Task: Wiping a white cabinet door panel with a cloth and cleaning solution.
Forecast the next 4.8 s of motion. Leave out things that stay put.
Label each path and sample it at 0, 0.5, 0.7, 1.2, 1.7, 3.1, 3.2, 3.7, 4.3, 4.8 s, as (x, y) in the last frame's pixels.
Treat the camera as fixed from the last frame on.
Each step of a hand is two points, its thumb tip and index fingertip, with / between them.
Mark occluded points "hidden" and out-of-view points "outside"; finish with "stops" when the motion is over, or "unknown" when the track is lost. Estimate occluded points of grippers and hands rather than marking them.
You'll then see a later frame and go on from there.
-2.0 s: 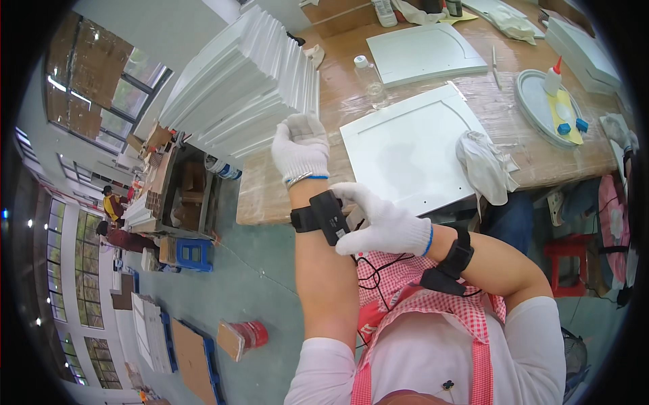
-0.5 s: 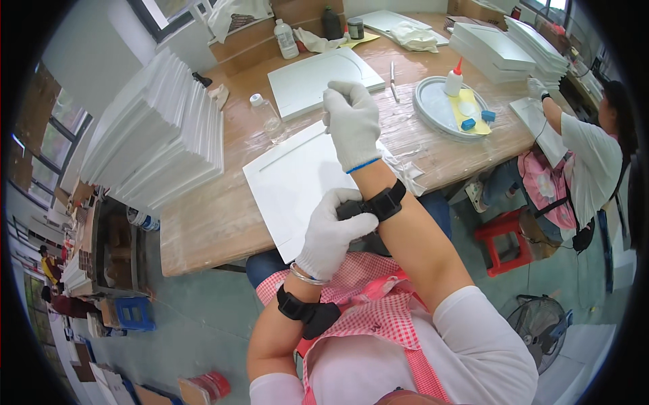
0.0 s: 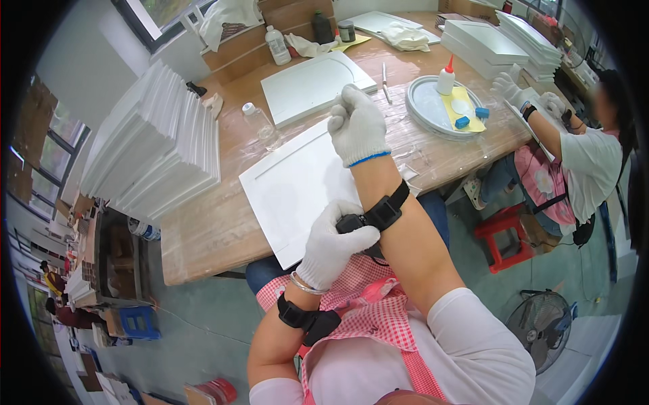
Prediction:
left hand: (374, 231)/(364, 216) (373, 233)/(361, 222) (374, 239)/(364, 225) (351, 205)/(359, 191) (396, 194)/(408, 185) (392, 251)/(401, 249) (393, 259)/(401, 258) (406, 217)/(416, 215) (407, 207)/(407, 199) (407, 218)/(396, 202)
right hand: (346, 88)/(349, 88) (290, 139)/(283, 128) (303, 117)/(302, 108) (396, 48)/(388, 43) (401, 62)/(398, 55) (468, 69)/(467, 64) (458, 68)/(468, 79) (453, 59)/(470, 78) (434, 63)/(448, 80) (375, 85)/(373, 79)

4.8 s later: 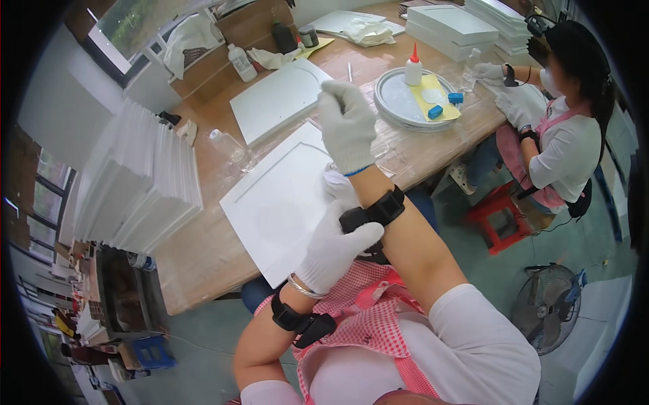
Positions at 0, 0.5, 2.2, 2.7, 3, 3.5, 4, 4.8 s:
white wiping cloth: (341, 184) (341, 184) (345, 197) (326, 192) (303, 181) (321, 177) (360, 186) (320, 226)
left hand: (377, 228)/(366, 212) (275, 236)/(280, 220) (269, 265)/(285, 260) (270, 270)/(274, 271) (355, 249)/(356, 244) (360, 249)/(356, 246) (271, 255)/(274, 252) (266, 267)/(284, 260)
right hand: (326, 94)/(325, 88) (345, 124)/(343, 119) (345, 188)/(344, 176) (320, 169)/(328, 160) (295, 157)/(306, 145) (336, 138)/(327, 136) (370, 144)/(364, 140) (317, 216)/(314, 208)

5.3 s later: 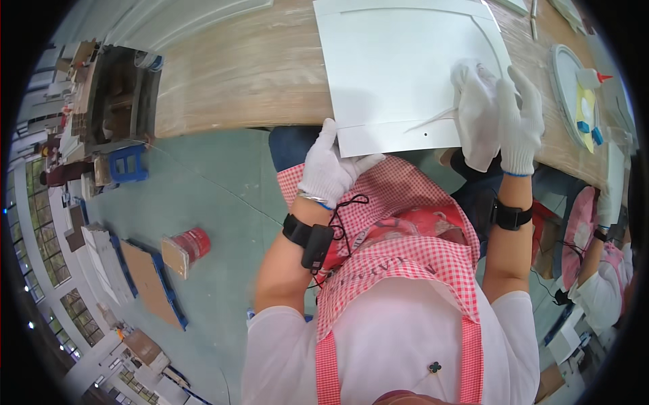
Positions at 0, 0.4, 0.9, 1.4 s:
left hand: (327, 119)/(356, 116) (332, 117)/(349, 110) (325, 111)/(325, 119) (310, 34)/(298, 36)
right hand: (501, 85)/(510, 71) (483, 81)/(496, 64) (463, 99)/(474, 78) (340, 218)/(347, 192)

